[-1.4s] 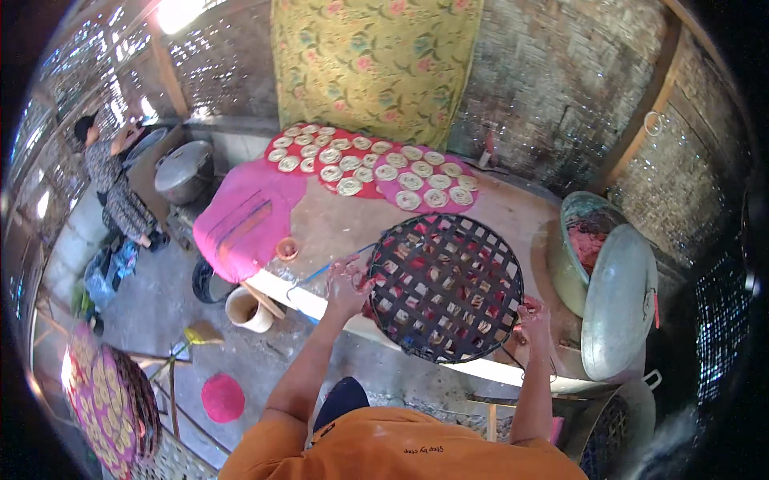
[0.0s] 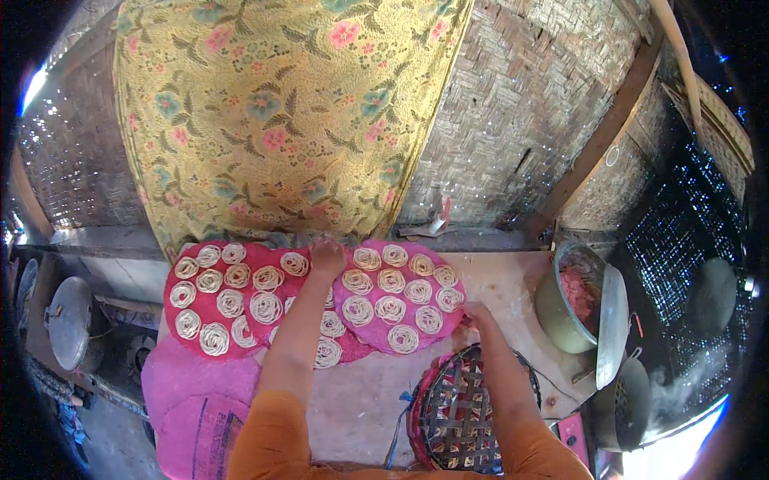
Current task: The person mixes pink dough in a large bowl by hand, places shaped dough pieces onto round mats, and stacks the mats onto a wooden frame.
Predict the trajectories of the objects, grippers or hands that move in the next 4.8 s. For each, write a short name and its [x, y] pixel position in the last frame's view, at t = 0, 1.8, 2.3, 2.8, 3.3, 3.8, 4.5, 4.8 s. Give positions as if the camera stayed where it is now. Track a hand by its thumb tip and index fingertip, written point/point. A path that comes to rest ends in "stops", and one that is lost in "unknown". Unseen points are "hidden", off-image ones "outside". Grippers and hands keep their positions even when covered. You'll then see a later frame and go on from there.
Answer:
pink mat with white dough coils: [398, 296] [487, 411] [483, 423] stops
small orange plastic cup: hidden hidden outside [473, 333] hidden hidden hidden hidden
left hand: [340, 250]/[334, 246] [419, 368]/[417, 357] [263, 447]/[249, 432] outside/[230, 479] outside unknown
right hand: [453, 304]/[454, 305] [539, 402]/[542, 393] [323, 450]/[320, 449] [477, 319]/[480, 316] [491, 347]/[483, 331] [445, 449]/[434, 445] unknown

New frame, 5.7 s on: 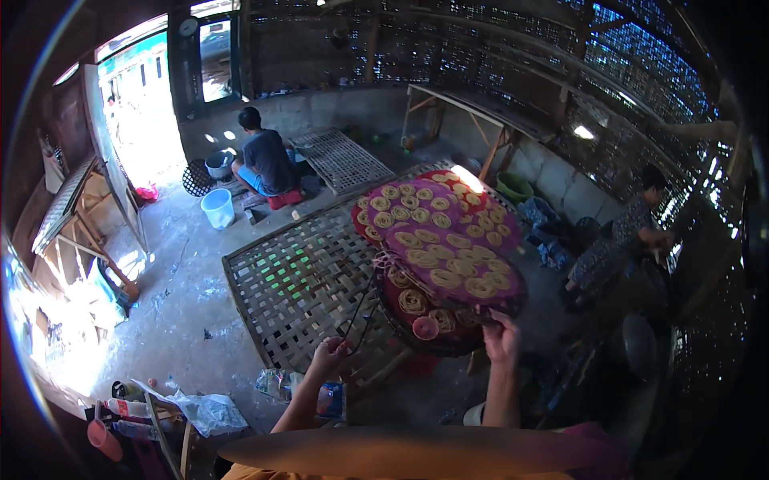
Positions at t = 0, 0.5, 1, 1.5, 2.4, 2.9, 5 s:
purple mat with yellow dough coils: [452, 263] [439, 178] [421, 210] stops
dark woven bamboo tray: [454, 276] [444, 203] [608, 311] [583, 478] hidden hidden outside
small pink plastic cup: [425, 328] [425, 328] [425, 328] [425, 328] [485, 282] hidden hidden
small blue plastic cup: hidden hidden hidden [504, 287] hidden hidden outside
small translucent reddish cup: hidden [418, 239] [418, 239] [418, 239] [418, 239] [375, 249] hidden
black cord loop: [358, 318] [355, 311] [364, 311] [357, 319] [302, 341] [310, 339] hidden
left hand: [347, 343]/[348, 344] [345, 338]/[346, 338] [325, 302]/[330, 304] [298, 292]/[300, 295] [259, 363]/[259, 362] [276, 357]/[273, 348] outside
right hand: [499, 314]/[497, 305] [511, 229]/[507, 226] [612, 389]/[618, 375] [569, 471]/[566, 462] [474, 289]/[480, 277] [374, 264]/[374, 246] outside

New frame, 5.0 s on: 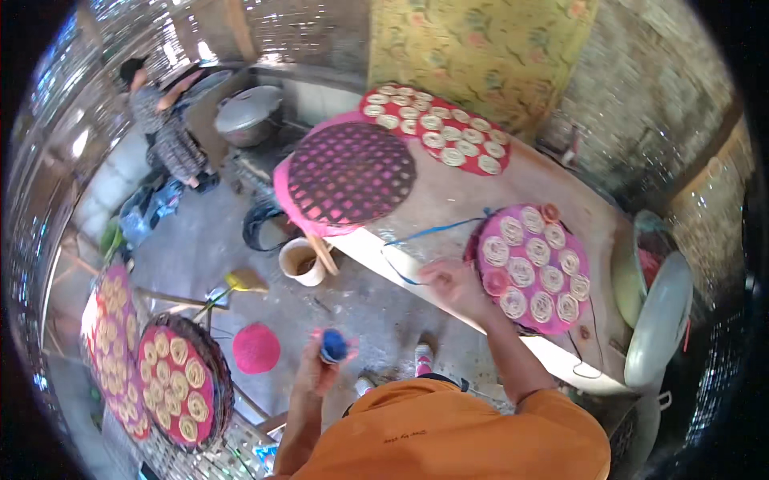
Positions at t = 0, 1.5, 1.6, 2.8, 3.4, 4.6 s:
dark woven bamboo tray: [352, 173] [352, 173] [352, 173] [347, 173] [536, 247] [541, 256]
small blue plastic cup: [333, 347] [555, 320] [555, 320] [551, 337] hidden hidden
small translucent reddish cup: hidden [424, 345] [422, 345] [285, 395] [366, 285] hidden
left hand: [310, 338]/[326, 333] [414, 327]/[420, 339] [412, 327]/[418, 338] [284, 370]/[292, 370] [351, 266]/[361, 271] [394, 100]/[396, 99]
right hand: [424, 284]/[422, 276] [561, 320]/[566, 322] [561, 320]/[565, 322] [348, 190]/[338, 191] [592, 305]/[586, 301] [503, 172]/[505, 175]

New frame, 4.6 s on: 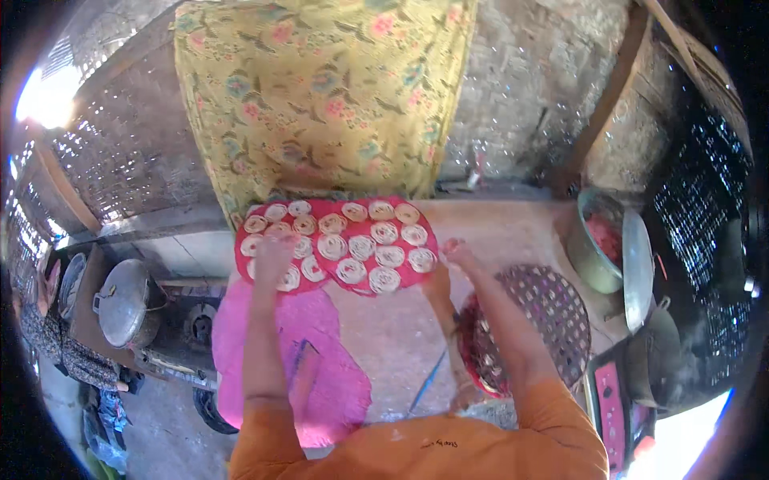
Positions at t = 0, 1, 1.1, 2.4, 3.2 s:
red mat with white dough coils: [375, 245] [383, 251] [379, 250] [528, 335] [528, 335]
left hand: [291, 246]/[291, 241] [320, 228]/[314, 228] [323, 229]/[315, 229] [465, 312]/[485, 317] [436, 463]/[411, 456]
right hand: [443, 253]/[445, 253] [436, 251]/[439, 248] [429, 242]/[433, 242] [503, 341]/[499, 331] [538, 254]/[539, 242]

